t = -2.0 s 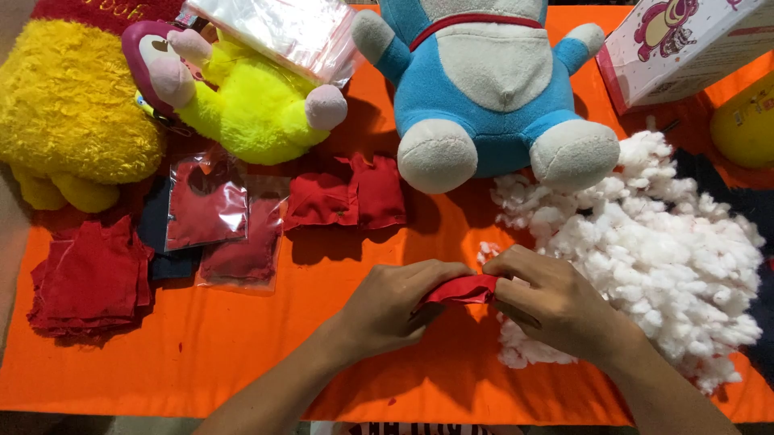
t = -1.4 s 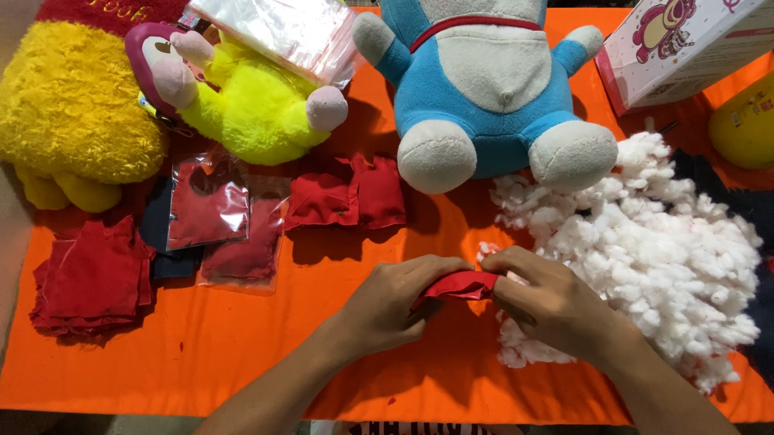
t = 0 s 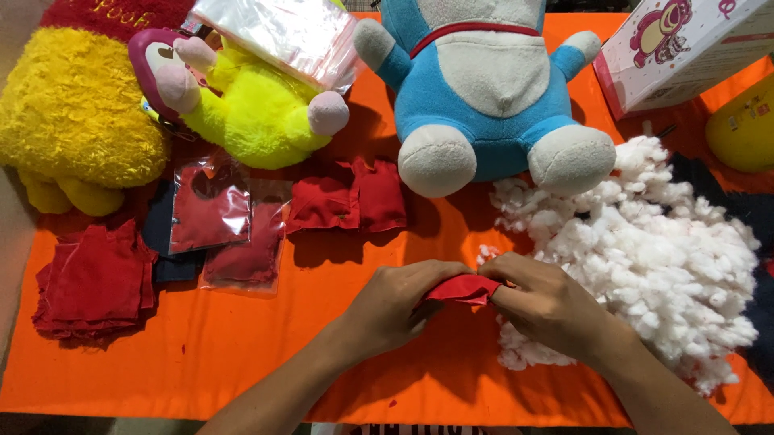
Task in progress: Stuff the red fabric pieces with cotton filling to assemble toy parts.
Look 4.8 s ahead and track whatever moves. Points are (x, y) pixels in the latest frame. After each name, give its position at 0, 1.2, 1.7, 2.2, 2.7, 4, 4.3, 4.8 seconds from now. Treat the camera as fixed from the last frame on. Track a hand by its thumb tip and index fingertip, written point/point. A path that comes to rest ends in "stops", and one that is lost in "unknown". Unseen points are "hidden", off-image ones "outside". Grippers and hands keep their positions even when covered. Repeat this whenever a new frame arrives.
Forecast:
red fabric pouch: (463, 289) (447, 262) (447, 259) (456, 282) (450, 280) (451, 288) stops
small white cotton tuft: (487, 255) hidden (490, 239) (490, 268) (480, 278) hidden hidden hidden
left hand: (450, 296)/(467, 270) (442, 274)/(453, 246) (444, 271)/(449, 235) (461, 300)/(467, 262) (459, 301)/(463, 263) stops
right hand: (487, 288)/(489, 293) (490, 292)/(476, 277) (502, 251)/(499, 249) (490, 285)/(501, 269) (490, 293)/(486, 275) (489, 310)/(471, 291) (499, 304)/(483, 285) (489, 303)/(482, 287)

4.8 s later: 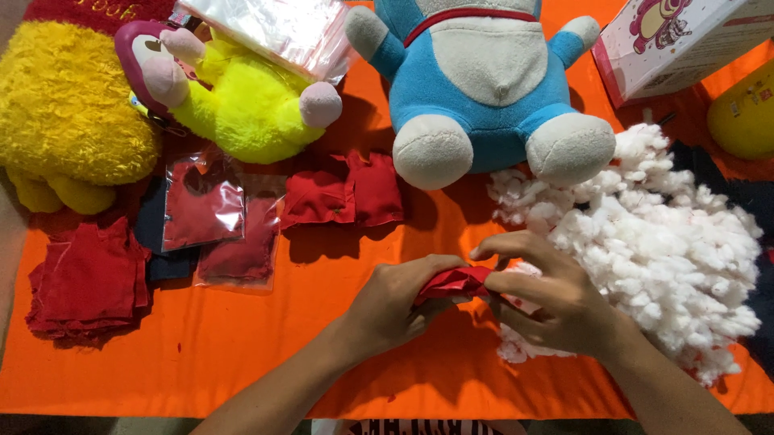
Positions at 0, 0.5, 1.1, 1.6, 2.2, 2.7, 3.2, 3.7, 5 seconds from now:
red fabric pouch: (455, 283) (448, 279) (458, 290) (445, 265) (451, 267) (449, 271) (453, 270) (454, 277) (464, 288)
small white cotton tuft: hidden hidden hidden hidden (490, 220) (488, 227) (487, 243) (487, 277) hidden
left hand: (462, 299)/(463, 263) (454, 293)/(459, 260) (461, 303)/(463, 273) (441, 272)/(447, 255) (443, 266)/(447, 267) (447, 272)/(450, 269) (448, 276)/(454, 263) (464, 288)/(460, 262) (461, 294)/(471, 266)
right hand: (487, 298)/(479, 283) (474, 304)/(465, 288) (476, 308)/(470, 298) (510, 267)/(484, 226) (505, 253)/(482, 231) (505, 243)/(481, 239) (502, 248)/(489, 249) (494, 289)/(497, 277) (493, 296)/(489, 287)

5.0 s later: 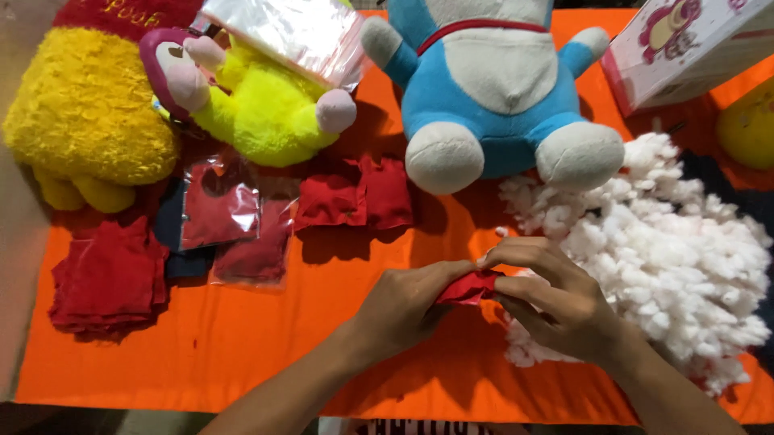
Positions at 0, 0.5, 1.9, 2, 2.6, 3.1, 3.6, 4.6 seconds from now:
red fabric pouch: (467, 288) (480, 304) (467, 288) (468, 281) (461, 270) (459, 264) (456, 273) (462, 273)
left hand: (463, 294)/(474, 266) (463, 303)/(478, 283) (457, 297)/(473, 280) (448, 293)/(470, 271) (457, 288)/(461, 254) (450, 286)/(455, 248) (452, 292)/(460, 257) (455, 291)/(458, 255)
right hand: (495, 295)/(491, 286) (488, 314)/(495, 316) (488, 300)/(495, 290) (511, 293)/(500, 272) (511, 268)/(489, 237) (528, 249)/(513, 242) (492, 275)/(493, 263) (529, 248)/(513, 240)

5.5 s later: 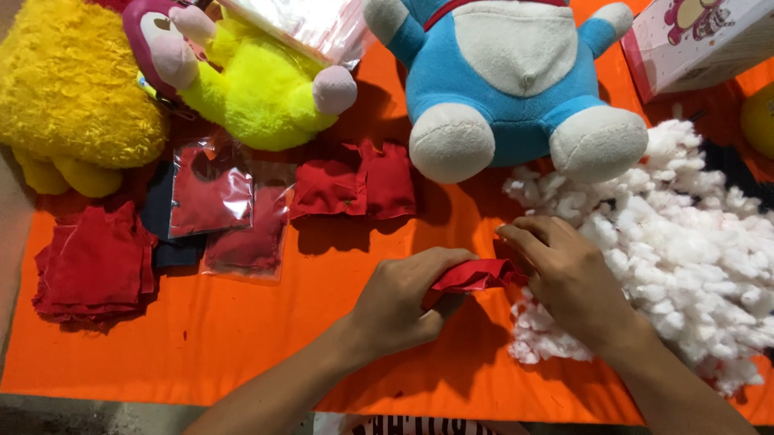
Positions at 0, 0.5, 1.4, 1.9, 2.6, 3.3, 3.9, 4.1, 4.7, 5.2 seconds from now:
left hand: (464, 292)/(472, 258) (467, 285)/(467, 250) (468, 293)/(476, 261) (475, 294)/(480, 277) (457, 292)/(473, 279) (464, 290)/(477, 272) (464, 288)/(479, 269) (463, 286)/(479, 267) (469, 295)/(476, 269) (466, 293)/(472, 266)
right hand: (530, 256)/(504, 227) (516, 258)/(508, 244) (501, 304)/(497, 280) (487, 317)/(480, 299) (544, 279)/(532, 265) (510, 234)/(513, 224) (511, 251)/(513, 235) (512, 245)/(503, 232) (530, 279)/(494, 241) (517, 287)/(489, 241)

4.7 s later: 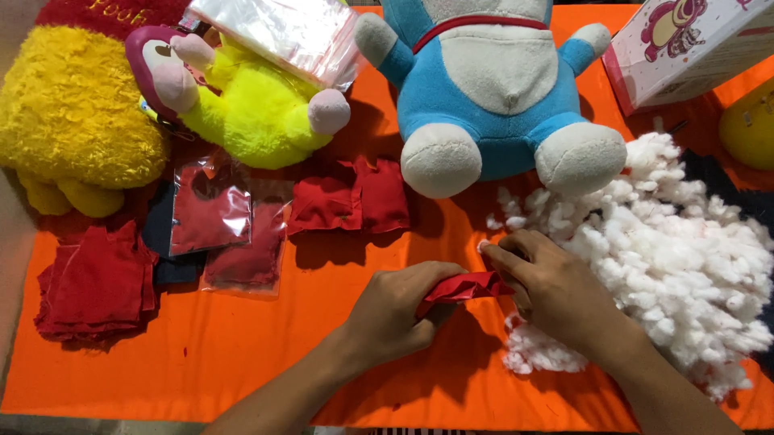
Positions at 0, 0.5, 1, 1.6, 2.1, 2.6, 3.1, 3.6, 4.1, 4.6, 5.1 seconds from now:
red fabric pouch: (464, 288) (462, 285) (461, 286) (456, 289) (460, 292) (462, 292) (461, 289) (463, 292) (466, 296) (464, 295) (475, 299)
right hand: (520, 284)/(483, 248) (508, 293)/(479, 248) (507, 279)/(494, 262) (496, 294)/(493, 281) (477, 327)/(483, 299) (473, 326)/(482, 304) (475, 322)/(486, 302) (497, 296)/(497, 289) (498, 306)/(495, 301) (491, 312)/(490, 309) (501, 281)/(496, 218)

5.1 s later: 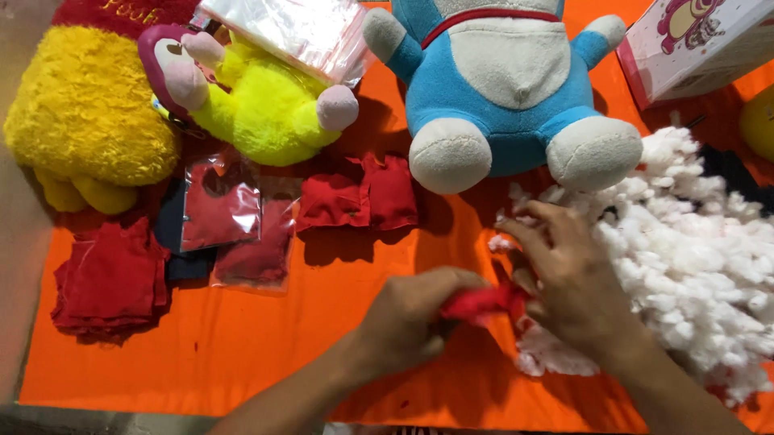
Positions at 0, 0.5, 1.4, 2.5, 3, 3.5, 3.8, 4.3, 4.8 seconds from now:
red fabric pouch: (483, 303) (470, 291) (465, 286) (467, 297) (467, 291) (469, 294) stops
left hand: (454, 315)/(483, 288) (457, 296)/(472, 276) (459, 295)/(466, 270) (468, 306)/(475, 276) (467, 299)/(474, 269) (469, 300)/(474, 274) (471, 300)/(477, 274) (453, 302)/(473, 283) (467, 298)/(475, 276)
right hand: (509, 285)/(505, 220) (496, 277)/(498, 254) (499, 265)/(503, 251) (502, 297)/(503, 286) (494, 305)/(495, 278) (489, 307)/(493, 293) (490, 314)/(492, 299) (510, 298)/(503, 274) (508, 310)/(492, 304)

